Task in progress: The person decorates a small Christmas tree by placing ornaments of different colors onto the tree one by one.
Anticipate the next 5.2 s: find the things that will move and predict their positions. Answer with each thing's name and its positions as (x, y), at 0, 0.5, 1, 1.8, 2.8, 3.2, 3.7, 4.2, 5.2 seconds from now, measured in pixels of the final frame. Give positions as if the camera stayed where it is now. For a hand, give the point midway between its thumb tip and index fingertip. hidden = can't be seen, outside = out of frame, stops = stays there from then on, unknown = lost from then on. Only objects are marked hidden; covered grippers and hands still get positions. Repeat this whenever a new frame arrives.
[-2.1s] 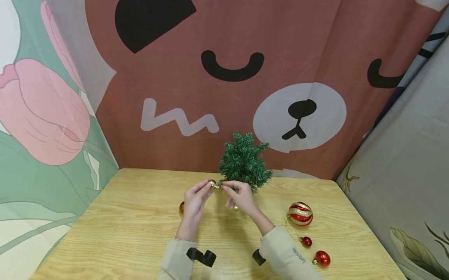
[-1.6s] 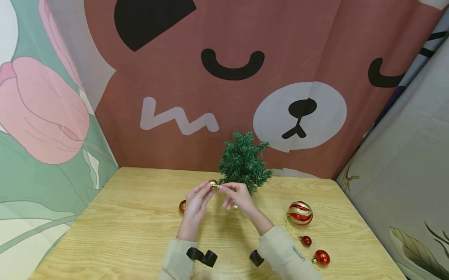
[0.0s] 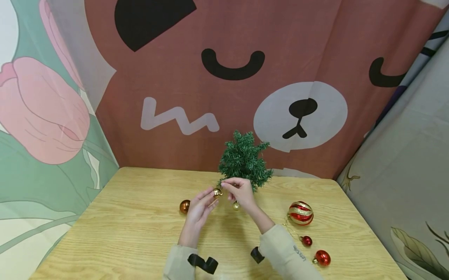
left hand: (215, 191) (216, 193) (217, 193) (220, 184) (225, 185) (223, 183) (222, 181) (221, 180) (219, 177)

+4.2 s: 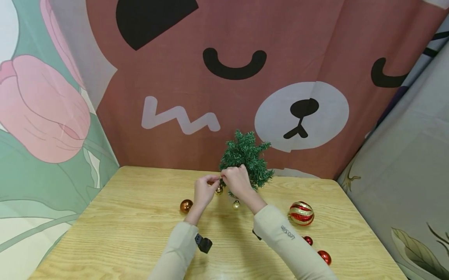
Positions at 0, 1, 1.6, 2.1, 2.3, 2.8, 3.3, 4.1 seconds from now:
left hand: (221, 180) (220, 177) (221, 181) (220, 182) (219, 183) (215, 186) (213, 188) (211, 191)
right hand: (223, 176) (223, 177) (223, 179) (224, 178) (224, 176) (226, 169) (231, 151) (238, 140)

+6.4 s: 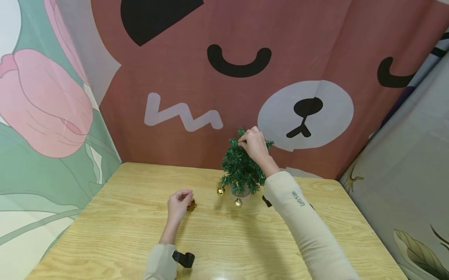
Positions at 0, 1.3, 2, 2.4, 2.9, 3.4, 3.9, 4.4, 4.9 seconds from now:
shiny copper-orange ball ornament: (191, 205) (188, 204) (188, 204) (189, 203) (192, 200) (196, 196) (199, 190) (202, 185) (206, 179)
left hand: (194, 194) (188, 200) (187, 203) (188, 203) (191, 200) (194, 197) (197, 191) (201, 185) (205, 180)

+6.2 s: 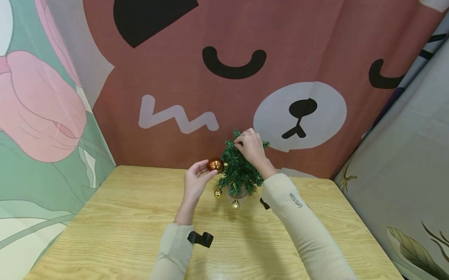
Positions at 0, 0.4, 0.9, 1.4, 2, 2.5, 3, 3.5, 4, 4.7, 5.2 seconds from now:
shiny copper-orange ball ornament: (215, 166) (216, 165) (216, 163) (218, 163) (219, 162) (220, 163) (221, 162) (221, 163) (217, 165) (221, 170) (224, 173)
left hand: (214, 166) (215, 165) (215, 163) (217, 163) (218, 163) (218, 164) (219, 164) (218, 164) (215, 167) (218, 172) (220, 176)
right hand: (235, 144) (235, 144) (239, 141) (245, 141) (247, 144) (237, 157) (233, 160) (232, 165) (235, 162) (237, 159) (236, 157)

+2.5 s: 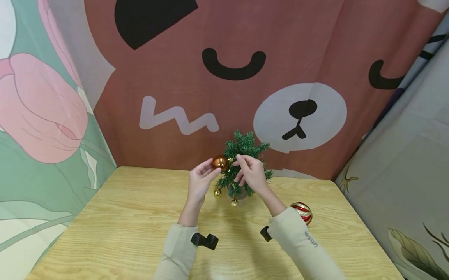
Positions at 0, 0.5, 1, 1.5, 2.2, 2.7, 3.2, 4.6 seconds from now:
shiny copper-orange ball ornament: (220, 163) (221, 163) (221, 164) (217, 166) (220, 171) (224, 174) (234, 179) (229, 177)
left hand: (218, 165) (219, 164) (218, 165) (215, 168) (218, 173) (220, 176) (220, 176) (234, 165)
right hand: (237, 158) (233, 161) (232, 166) (235, 162) (237, 160) (236, 158) (236, 158) (229, 158)

